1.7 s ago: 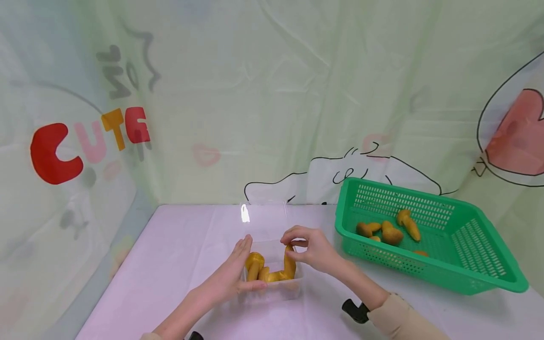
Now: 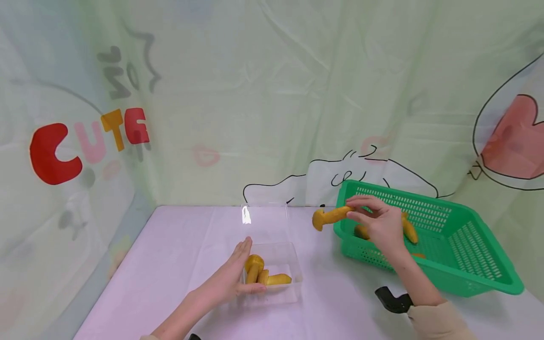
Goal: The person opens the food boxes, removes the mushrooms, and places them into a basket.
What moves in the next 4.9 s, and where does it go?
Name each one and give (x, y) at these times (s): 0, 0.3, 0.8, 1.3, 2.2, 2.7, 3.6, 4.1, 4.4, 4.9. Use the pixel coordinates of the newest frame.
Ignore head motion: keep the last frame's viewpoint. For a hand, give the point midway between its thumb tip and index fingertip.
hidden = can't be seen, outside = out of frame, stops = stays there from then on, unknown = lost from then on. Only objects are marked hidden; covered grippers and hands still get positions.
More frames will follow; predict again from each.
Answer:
yellow-brown mushroom: (332, 216) (364, 219) (353, 229) stops
right hand: (359, 209) (391, 211) (390, 216) (374, 219) (281, 260) (277, 273) (277, 280) (273, 283) (272, 280) (277, 262)

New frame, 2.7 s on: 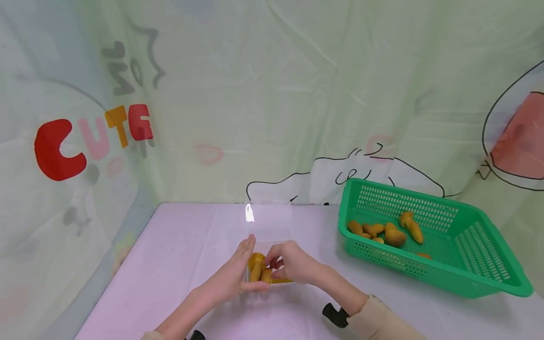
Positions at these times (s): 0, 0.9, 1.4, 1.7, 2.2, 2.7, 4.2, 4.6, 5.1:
yellow-brown mushroom: (275, 279) (272, 280) (272, 280) (272, 279) (276, 273) (295, 244) hidden (374, 238) (374, 238)
right hand: (280, 272) (280, 278) (277, 282) (275, 279) (280, 261) (305, 229) (354, 213) (314, 227) (275, 260)

